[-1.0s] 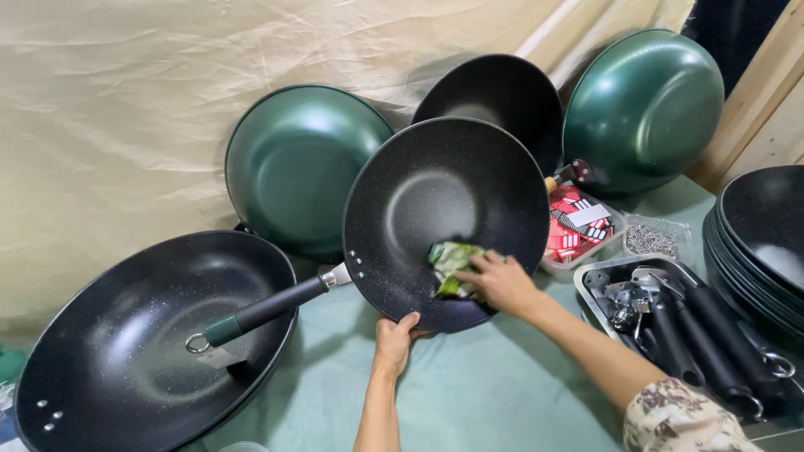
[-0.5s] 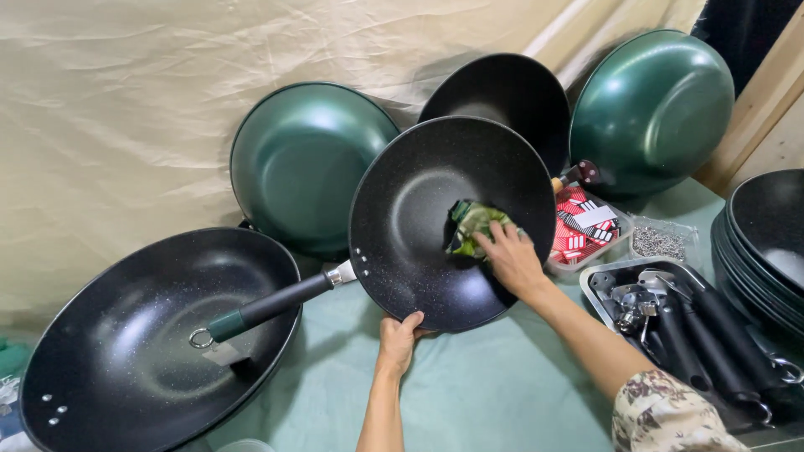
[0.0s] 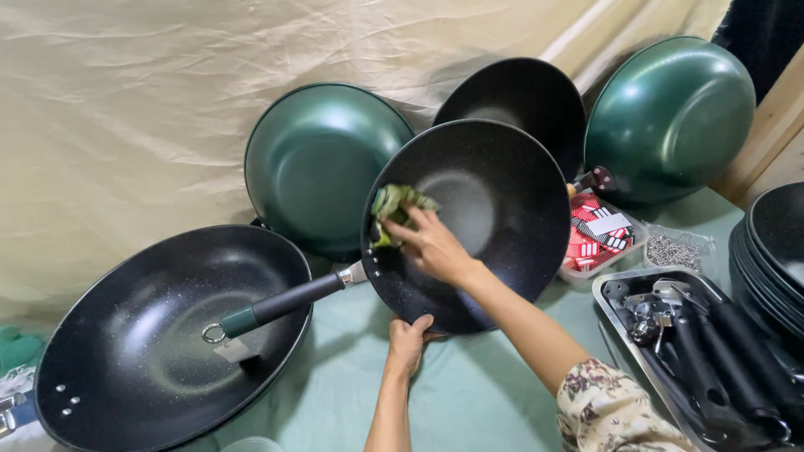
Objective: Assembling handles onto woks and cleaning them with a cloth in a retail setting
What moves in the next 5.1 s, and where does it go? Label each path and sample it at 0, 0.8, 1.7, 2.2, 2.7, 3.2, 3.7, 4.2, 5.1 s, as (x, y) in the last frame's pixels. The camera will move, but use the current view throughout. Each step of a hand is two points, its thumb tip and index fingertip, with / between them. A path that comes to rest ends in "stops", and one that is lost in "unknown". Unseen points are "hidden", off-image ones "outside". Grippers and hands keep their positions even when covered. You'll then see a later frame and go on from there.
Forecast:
green patterned cloth: (398, 211) (409, 236) (424, 269) (451, 214) (497, 202) (393, 239) (361, 242) (309, 280) (441, 268)
left hand: (433, 316)/(430, 319) (430, 316)/(430, 312) (435, 313)/(434, 317) (434, 313)/(434, 312) (434, 314)/(430, 312) (434, 307)/(436, 309) (435, 307)/(430, 300) (436, 313)/(429, 317) (431, 311)/(429, 312)
right hand: (404, 245)/(382, 221) (412, 275)/(392, 247) (437, 298)/(417, 285) (443, 254)/(434, 223) (509, 231)/(492, 217) (402, 278)/(381, 255) (374, 288)/(355, 258) (335, 301)/(304, 298) (457, 302)/(435, 283)

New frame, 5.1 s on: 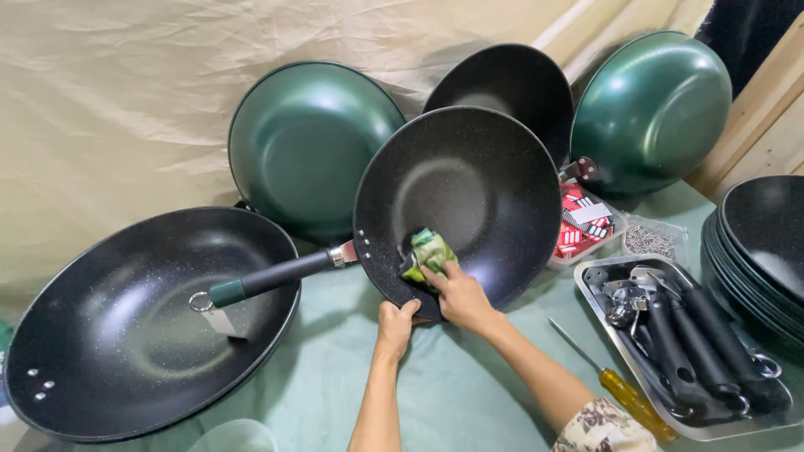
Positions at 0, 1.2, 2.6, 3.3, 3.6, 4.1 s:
black speckled wok with green-tipped handle: (457, 215) (455, 217) (199, 232) (157, 296) (154, 307) (166, 317)
green patterned cloth: (428, 257) (569, 323) stops
left hand: (418, 300)/(415, 301) (420, 299)/(422, 303) (158, 384)/(78, 345) (127, 411)/(66, 404) (120, 413)/(56, 421) (130, 412)/(73, 425)
right hand: (444, 292)/(422, 272) (535, 265)/(573, 239) (355, 258)/(356, 261) (298, 296)/(300, 292) (291, 301)/(292, 300) (296, 297)/(295, 299)

